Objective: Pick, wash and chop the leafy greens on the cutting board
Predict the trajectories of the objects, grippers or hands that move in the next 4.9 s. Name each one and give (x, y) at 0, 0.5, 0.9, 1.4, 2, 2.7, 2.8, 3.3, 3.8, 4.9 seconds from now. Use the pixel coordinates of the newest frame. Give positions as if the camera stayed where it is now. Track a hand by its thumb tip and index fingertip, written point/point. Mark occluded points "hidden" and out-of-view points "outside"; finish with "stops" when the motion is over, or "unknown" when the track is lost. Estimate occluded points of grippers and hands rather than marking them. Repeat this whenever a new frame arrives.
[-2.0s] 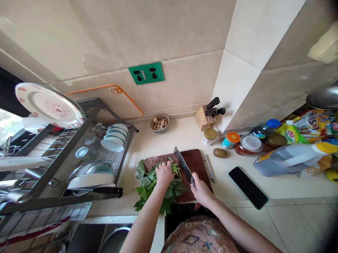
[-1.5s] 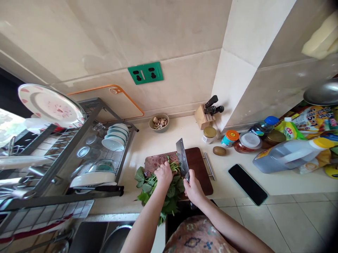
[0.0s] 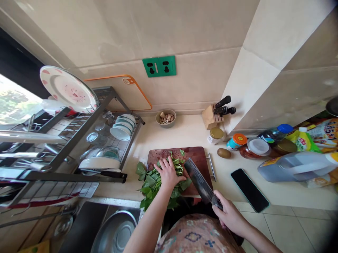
cleaver with black handle: (201, 183) (187, 172) (183, 166) (176, 159) (182, 157) (174, 161) (173, 160) (177, 159) (178, 167) (172, 157)
left hand: (185, 176)/(169, 157) (177, 169)/(168, 159) (176, 169)/(169, 163) (175, 170)/(170, 163) (180, 174)/(168, 153) (175, 170)/(168, 161) (175, 170)/(168, 160) (175, 170)/(163, 157) (173, 170)/(164, 163) (172, 171)/(164, 168)
right hand: (213, 205)/(211, 191) (201, 191)/(197, 185) (197, 185)/(191, 180) (189, 175)/(186, 172) (194, 175)/(192, 173) (189, 176)/(185, 173) (187, 174)/(183, 170) (189, 175)/(187, 171) (191, 182)/(188, 179) (180, 175)/(179, 173)

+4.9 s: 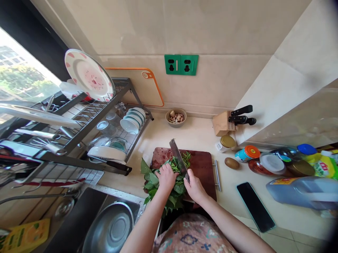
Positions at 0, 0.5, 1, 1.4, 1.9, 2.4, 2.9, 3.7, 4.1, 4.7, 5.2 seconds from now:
cleaver with black handle: (179, 159) (179, 155) (202, 161) (215, 167) (205, 166) (185, 176) (179, 169) (179, 167) (176, 173) (173, 170) (186, 164)
left hand: (176, 173)/(169, 168) (176, 171)/(170, 167) (174, 159)/(169, 148) (177, 137)/(174, 136) (182, 160)/(179, 152) (179, 183)/(166, 163) (178, 180)/(169, 164) (175, 183)/(162, 165) (176, 181)/(163, 170) (174, 181)/(164, 171) (173, 180)/(170, 163)
right hand: (185, 179)/(185, 176) (184, 173)/(184, 169) (207, 182)/(207, 177) (223, 190)/(222, 186) (213, 185)/(212, 179) (198, 196)/(194, 191) (191, 187)/(187, 182) (190, 186)/(188, 182) (190, 192)/(187, 188) (182, 186)/(181, 180) (196, 185)/(195, 182)

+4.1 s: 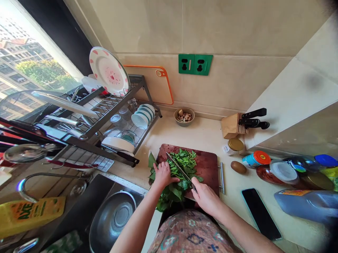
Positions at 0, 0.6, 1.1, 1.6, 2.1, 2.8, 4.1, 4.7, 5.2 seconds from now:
cleaver with black handle: (181, 170) (178, 167) (192, 162) (209, 168) (207, 164) (186, 165) (177, 161) (173, 165) (173, 163)
bunch of leafy greens: (172, 179) (171, 179) (172, 176) (173, 173) (172, 174) (173, 177) (175, 173) stops
left hand: (180, 178)/(169, 166) (178, 178)/(169, 166) (178, 176)/(175, 160) (189, 174)/(188, 175) (201, 177)/(201, 178) (176, 179)/(166, 163) (175, 174)/(172, 164) (174, 180)/(164, 162) (173, 178)/(165, 165)
right hand: (194, 189)/(191, 186) (186, 184)/(185, 178) (200, 184)/(200, 181) (213, 190)/(213, 186) (212, 184)/(211, 182) (196, 185)/(196, 183) (185, 179)/(184, 176) (186, 184)/(183, 180) (181, 179)/(181, 175)

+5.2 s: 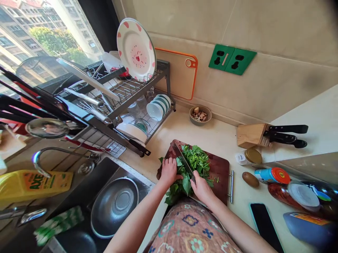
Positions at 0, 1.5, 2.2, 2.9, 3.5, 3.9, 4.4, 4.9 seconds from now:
cleaver with black handle: (185, 162) (186, 161) (180, 169) (166, 158) (166, 157) (167, 159) (195, 190) (220, 173)
bunch of leafy greens: (186, 170) (187, 166) (187, 163) stops
left hand: (182, 176)/(176, 161) (179, 174)/(169, 152) (171, 183)/(174, 177) (172, 184)/(173, 183) (170, 185)/(173, 185) (169, 185)/(172, 185) (169, 185)/(172, 185) (171, 175)/(174, 174)
right hand: (192, 180)/(191, 175) (195, 182)/(194, 179) (193, 187)/(192, 184) (175, 178)/(176, 176) (174, 177)/(175, 175) (174, 176)/(176, 175) (211, 203)/(208, 199) (228, 201)/(230, 195)

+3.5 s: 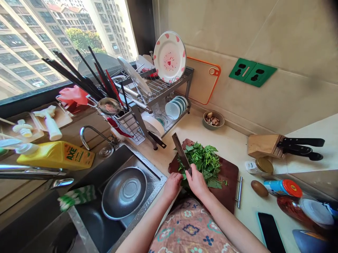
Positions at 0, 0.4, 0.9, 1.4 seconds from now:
cleaver with black handle: (181, 153) (181, 155) (205, 187) (231, 175)
left hand: (181, 180)/(183, 180) (180, 180)/(183, 181) (180, 179)/(182, 180) (182, 170)/(185, 170)
right hand: (187, 171)/(188, 170) (187, 171)/(188, 170) (221, 200)/(218, 198) (238, 202)/(240, 198)

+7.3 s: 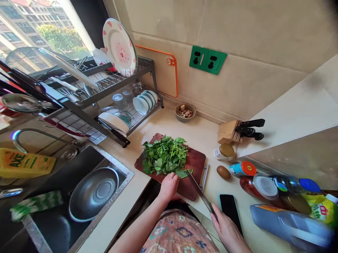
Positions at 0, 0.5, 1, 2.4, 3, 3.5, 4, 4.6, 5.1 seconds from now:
cleaver with black handle: (200, 190) (198, 193) (200, 187) (186, 167) stops
bunch of leafy greens: (165, 155) (165, 155) (165, 155) (169, 157) (168, 156) (170, 151) (147, 167) (152, 168) (152, 165)
round metal colander: (94, 193) (94, 193) (94, 193) (89, 188) (94, 182) (119, 174) (133, 166) (130, 170) (129, 169)
left hand: (178, 179)/(178, 181) (178, 179)/(179, 181) (178, 178)/(179, 179) (83, 210)/(78, 212) (85, 211)/(84, 210) (107, 200)/(99, 198) (122, 191)/(121, 188) (117, 198)/(115, 199) (118, 195)/(116, 196)
right hand: (211, 214)/(207, 205) (211, 215)/(206, 205) (211, 211)/(208, 200) (157, 163)/(147, 152) (160, 148)/(157, 143) (164, 136)/(166, 131) (116, 186)/(105, 171) (161, 154)/(159, 142) (170, 160)/(162, 154)

